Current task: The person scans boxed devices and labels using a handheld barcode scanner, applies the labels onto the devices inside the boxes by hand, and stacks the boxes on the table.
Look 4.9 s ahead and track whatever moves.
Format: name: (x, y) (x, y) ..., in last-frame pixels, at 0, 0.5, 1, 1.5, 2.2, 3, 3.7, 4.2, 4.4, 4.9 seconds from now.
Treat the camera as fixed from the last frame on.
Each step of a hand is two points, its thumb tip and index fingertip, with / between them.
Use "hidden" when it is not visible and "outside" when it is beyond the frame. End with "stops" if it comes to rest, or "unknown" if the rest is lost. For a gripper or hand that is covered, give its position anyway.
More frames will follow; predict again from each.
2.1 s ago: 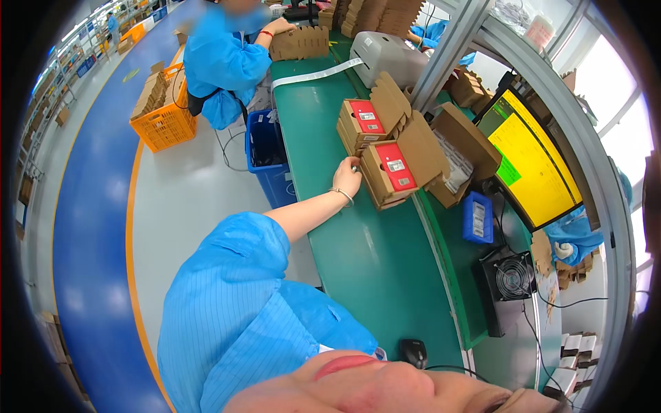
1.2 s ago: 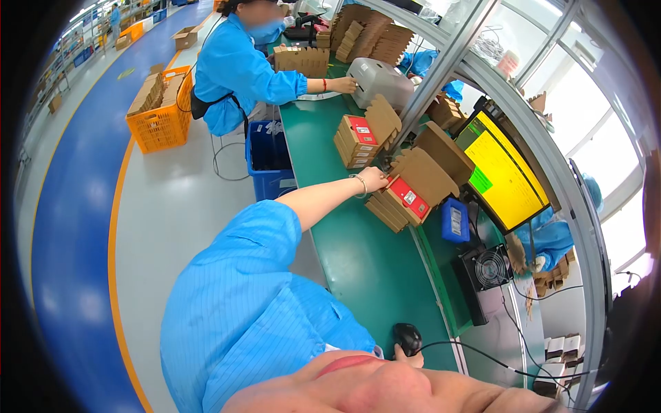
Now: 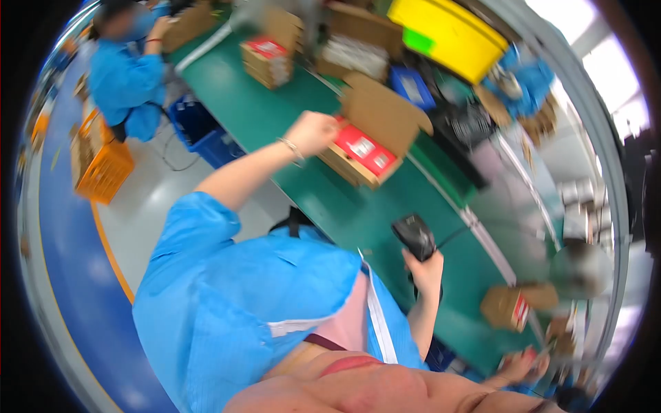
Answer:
black handheld barcode scanner: (415, 237) (424, 263) (435, 260) (439, 265) (420, 251) (424, 261) (425, 273) (413, 260) (413, 255) (430, 261)
open cardboard box with red device: (368, 147) (371, 184) (405, 230) stops
open cardboard box with red device: hidden (350, 141) (350, 141) (350, 141) (350, 141) (350, 141) (350, 141) (349, 137) (348, 138) (365, 183)
bunch of white barcode labels: hidden (335, 152) (376, 199) (380, 198) (357, 196) (381, 217) (367, 179) (351, 170) (345, 167) (330, 158)
left hand: (335, 132)/(334, 131) (348, 160)/(346, 158) (387, 206)/(390, 204) (395, 211)/(390, 215) (370, 208)/(370, 211) (396, 230)/(391, 233) (383, 182)/(385, 177) (327, 122)/(322, 127) (325, 123)/(319, 127) (335, 167)/(334, 170)
right hand: (405, 252)/(413, 242) (414, 282)/(430, 257) (427, 277)/(438, 266) (429, 278)/(436, 272) (404, 267)/(416, 252) (413, 279)/(426, 263) (415, 290)/(429, 273) (402, 281)/(412, 261) (403, 277)/(410, 262) (408, 283)/(424, 258)

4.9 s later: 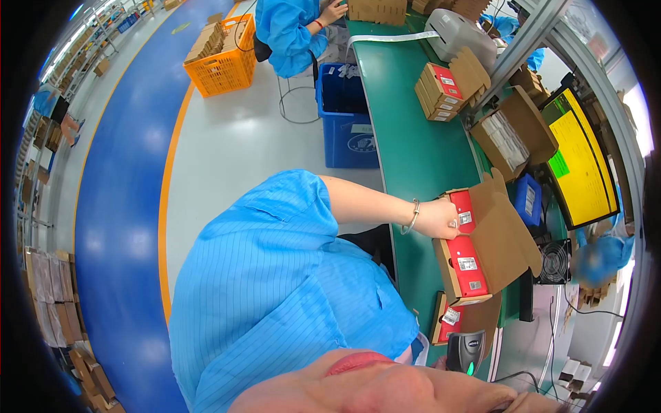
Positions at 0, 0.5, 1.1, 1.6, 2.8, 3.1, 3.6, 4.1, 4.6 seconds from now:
black handheld barcode scanner: (466, 353) (451, 322) (463, 298) (460, 311) (451, 284) (455, 288) (466, 310) (471, 300) (469, 268)
open cardboard box with red device: (472, 265) (468, 257) (493, 257) (493, 257) (493, 257) (493, 257) (493, 257) (493, 257) hidden
open cardboard box with red device: (464, 211) (464, 211) (464, 211) (464, 211) (459, 189) (464, 208) (497, 255) stops
bunch of white barcode labels: (452, 223) (450, 227) (447, 231) hidden (438, 150) (442, 169) (470, 217) (458, 217) (447, 262)
left hand: (452, 233)/(448, 234) (456, 241)/(456, 240) (456, 243)/(452, 246) (454, 276)/(458, 259) (445, 159)/(440, 158) (449, 182)/(441, 184) (475, 230)/(478, 230) (467, 229)/(469, 231) (447, 278)/(457, 275)
right hand: (439, 360)/(463, 348) (440, 331)/(452, 323) (450, 307)/(464, 304) (443, 319)/(462, 312) (435, 293)/(455, 284) (436, 294)/(460, 286) (449, 316)/(469, 310) (458, 308)/(471, 306) (450, 278)/(472, 273)

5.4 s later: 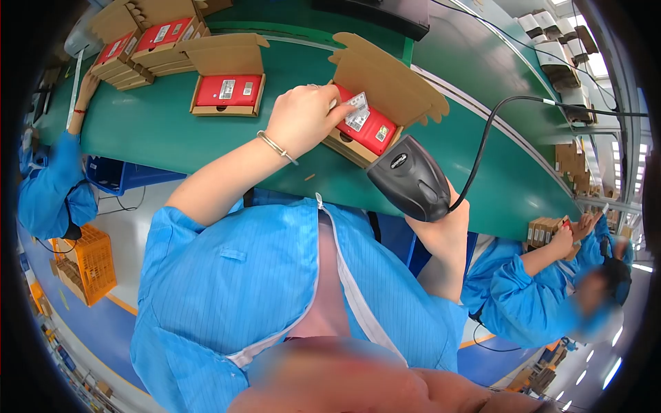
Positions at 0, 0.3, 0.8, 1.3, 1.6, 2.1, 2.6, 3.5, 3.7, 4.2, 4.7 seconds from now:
black handheld barcode scanner: (410, 180) (398, 175) (361, 175) (389, 178) (422, 155) (419, 139) (429, 151) (389, 142) (388, 144) (383, 145) (378, 142)
open cardboard box with red device: (227, 90) (227, 90) (237, 98) (288, 105) (343, 105) stops
bunch of white barcode labels: hidden hidden (196, 98) (230, 94) (268, 81) (261, 109) (320, 118) (318, 184) (317, 187) (316, 188) (319, 180)
left hand: (346, 109)/(333, 103) (236, 80)/(226, 79) (207, 90)/(205, 95) (250, 88)/(249, 93) (290, 82)/(298, 71) (282, 102)/(288, 100) (345, 134)/(322, 135) (335, 160)/(365, 180) (335, 155)/(365, 180) (335, 155)/(364, 182) (338, 183)/(358, 180)
right hand: (403, 204)/(416, 178) (392, 201)/(402, 171) (362, 203)/(368, 167) (382, 207)/(396, 172) (418, 190)/(426, 152) (420, 171)/(427, 142) (420, 186)/(430, 146) (364, 183)/(377, 151) (363, 186)/(376, 153) (359, 190)/(372, 146) (360, 183)/(374, 142)

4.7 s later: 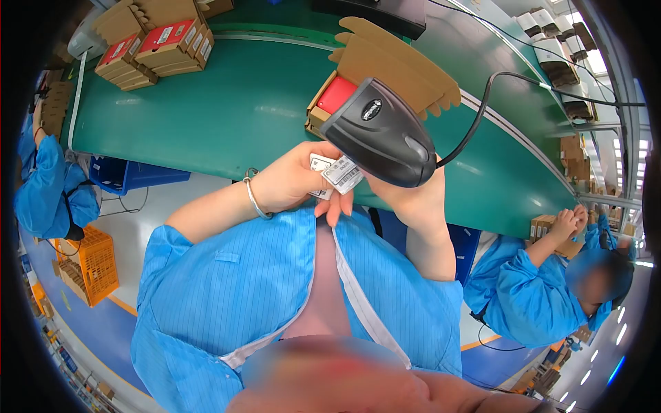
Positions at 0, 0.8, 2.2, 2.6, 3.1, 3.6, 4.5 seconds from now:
black handheld barcode scanner: (379, 134) (405, 180) (411, 174) (412, 178) (425, 190) (377, 131) (377, 131)
open cardboard box with red device: (342, 97) (342, 97) (342, 97) (373, 106) (492, 135) stops
bunch of white barcode labels: (321, 173) (290, 121) (290, 109) hidden hidden hidden (178, 102)
white barcode label: (343, 173) (336, 114) (337, 87) (342, 88) hidden hidden hidden
left hand: (340, 175)/(360, 174) (325, 122)/(316, 130) (323, 120)/(321, 76) (347, 142)/(323, 94) (395, 126)/(406, 111) (154, 110)/(161, 105) (176, 101)/(178, 96)
right hand: (362, 176)/(375, 135) (400, 207)/(412, 177) (401, 199)/(416, 172) (402, 204)/(415, 175) (400, 213)/(416, 180) (437, 125)/(478, 94) (170, 26)/outside

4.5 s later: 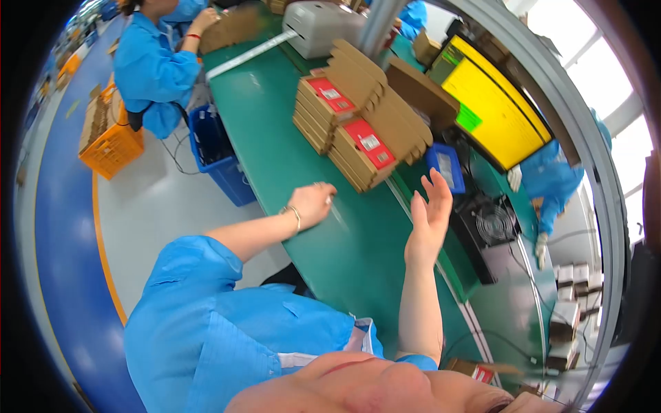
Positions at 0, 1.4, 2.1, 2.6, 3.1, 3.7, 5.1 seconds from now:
bunch of white barcode labels: (328, 199) (246, 339) hidden hidden hidden hidden hidden
left hand: (329, 198)/(332, 194) (317, 381)/(305, 366) unknown
right hand: (418, 199)/(439, 176) (449, 316)/(462, 303) (436, 340)/(449, 328) (440, 328)/(449, 319) (424, 321)/(431, 312) (408, 314)/(411, 309) (404, 314)/(403, 311)

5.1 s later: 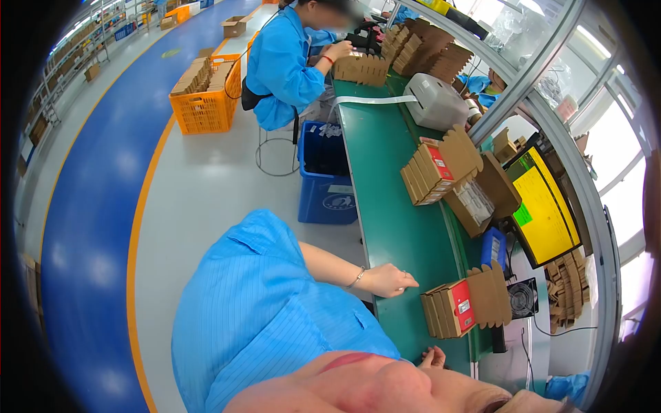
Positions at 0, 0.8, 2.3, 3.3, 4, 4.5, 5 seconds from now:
black handheld barcode scanner: (448, 375) (448, 375) (448, 375) (448, 375) (459, 375) (467, 391) (460, 410)
bunch of white barcode labels: hidden hidden hidden hidden (453, 280) (451, 286) (440, 324)
open cardboard box with red device: (465, 305) (465, 305) (465, 305) (465, 305) (468, 308) (458, 322) (447, 360)
left hand: (401, 289)/(415, 285) (399, 292)/(408, 289) (399, 289)/(407, 287) (404, 290)/(409, 290) (462, 284)/(459, 282) (454, 293)/(453, 294) (442, 330)/(444, 327)
right hand: (432, 351)/(433, 348) (445, 372)/(448, 370) (445, 394)/(457, 395) (428, 411)/(434, 409) (443, 378)/(444, 382) (431, 404)/(447, 394) outside/(440, 412)

